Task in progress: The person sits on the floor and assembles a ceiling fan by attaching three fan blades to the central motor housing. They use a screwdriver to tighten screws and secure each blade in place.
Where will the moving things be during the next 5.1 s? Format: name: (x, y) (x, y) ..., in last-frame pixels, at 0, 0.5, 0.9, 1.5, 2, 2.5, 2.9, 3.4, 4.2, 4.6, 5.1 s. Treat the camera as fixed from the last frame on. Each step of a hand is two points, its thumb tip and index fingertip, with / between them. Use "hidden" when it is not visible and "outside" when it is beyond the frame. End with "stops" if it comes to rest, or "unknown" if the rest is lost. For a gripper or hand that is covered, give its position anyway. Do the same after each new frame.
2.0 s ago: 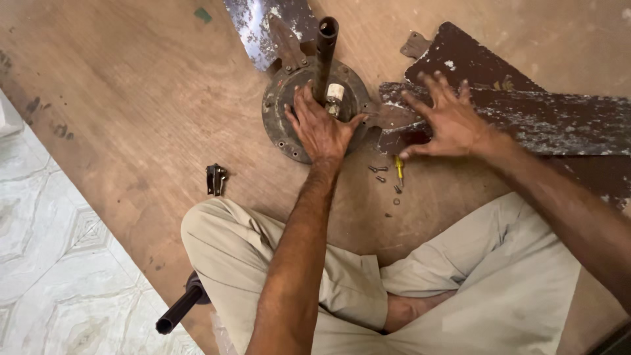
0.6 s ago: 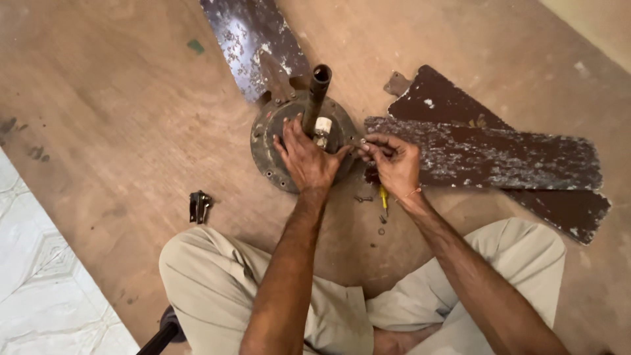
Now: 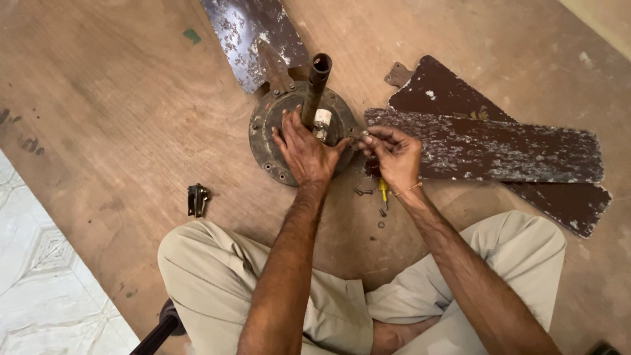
small metal screw: (365, 134) (368, 129) (364, 133) (369, 136) (367, 134) (368, 132) (357, 131) (350, 129) (349, 128) (351, 131) hidden
right hand: (369, 138)/(368, 131) (370, 130)/(370, 124) (367, 134)/(370, 119) (371, 142)/(374, 128) (370, 135)/(381, 119) (373, 133)/(378, 118) (362, 130)/(357, 121) (358, 128)/(351, 121) (359, 137)/(357, 126) (359, 134)/(359, 123) (348, 129)/(364, 126)

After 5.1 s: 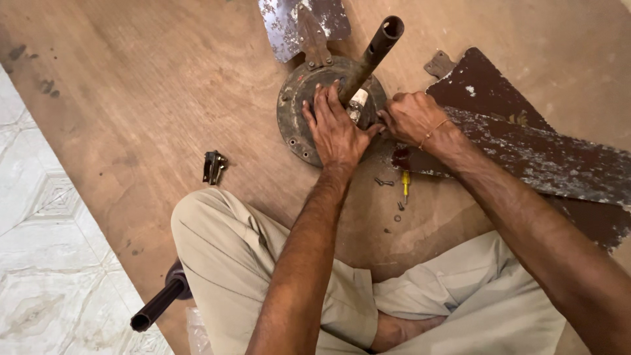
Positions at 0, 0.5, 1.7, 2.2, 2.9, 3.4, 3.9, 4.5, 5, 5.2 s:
right hand: (382, 114)/(398, 113) (387, 101)/(408, 117) (390, 109)/(399, 112) (389, 121)/(390, 113) (386, 106)/(402, 116) (389, 122)/(389, 112) (382, 112)/(398, 116) (395, 120)/(389, 113) (383, 115)/(393, 112) (382, 112)/(396, 116)

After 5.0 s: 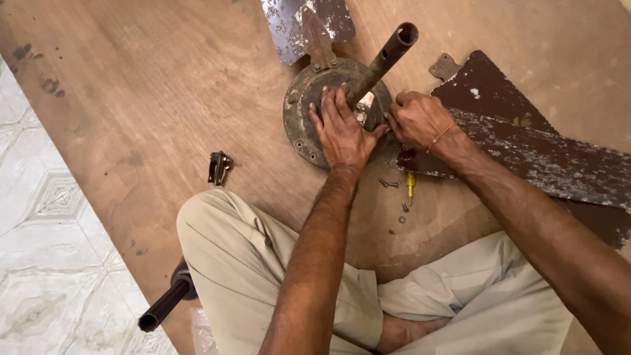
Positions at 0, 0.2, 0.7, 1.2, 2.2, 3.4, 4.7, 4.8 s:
small metal screw: (393, 184) (393, 184) (393, 184) (393, 184) (393, 184) (398, 185) (402, 134) (400, 131)
right hand: (389, 115)/(398, 111) (388, 111)/(401, 115) (398, 122)/(395, 111) (388, 115)/(399, 111) (391, 117)/(397, 110) (406, 190)/(405, 186) (408, 131)/(411, 119) (406, 133)/(410, 120)

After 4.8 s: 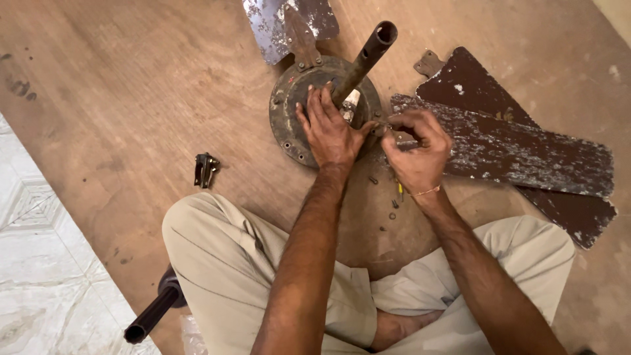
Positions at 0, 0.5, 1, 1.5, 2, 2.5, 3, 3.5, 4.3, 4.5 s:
small metal screw: (385, 129) (384, 121) (388, 118) (395, 114) (408, 119) (381, 129) (379, 128) stops
right hand: (390, 131)/(394, 118) (389, 121)/(393, 112) (390, 118)/(396, 110) (396, 115)/(404, 105) (416, 114)/(404, 116) (388, 131)/(380, 120) (404, 132)/(382, 122) (392, 133)/(377, 125) (378, 140)/(385, 125) (381, 137)/(380, 122)

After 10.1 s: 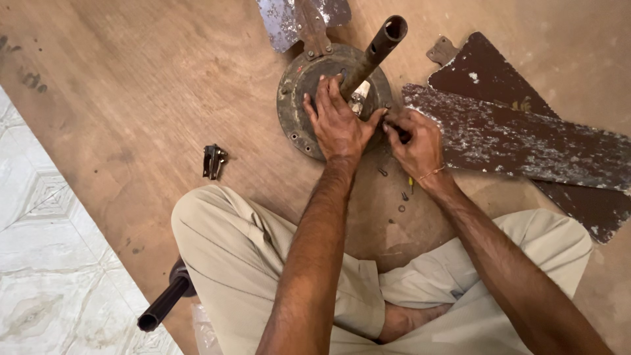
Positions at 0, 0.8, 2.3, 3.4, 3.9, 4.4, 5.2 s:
yellow screwdriver: (410, 180) (410, 180) (410, 180) hidden (409, 170) (413, 183) (423, 94)
right hand: (388, 128)/(389, 114) (384, 125)/(390, 119) (386, 125)/(389, 119) (408, 165)/(426, 174) (412, 177)/(423, 178) (423, 186)/(414, 190) (413, 99)/(418, 91)

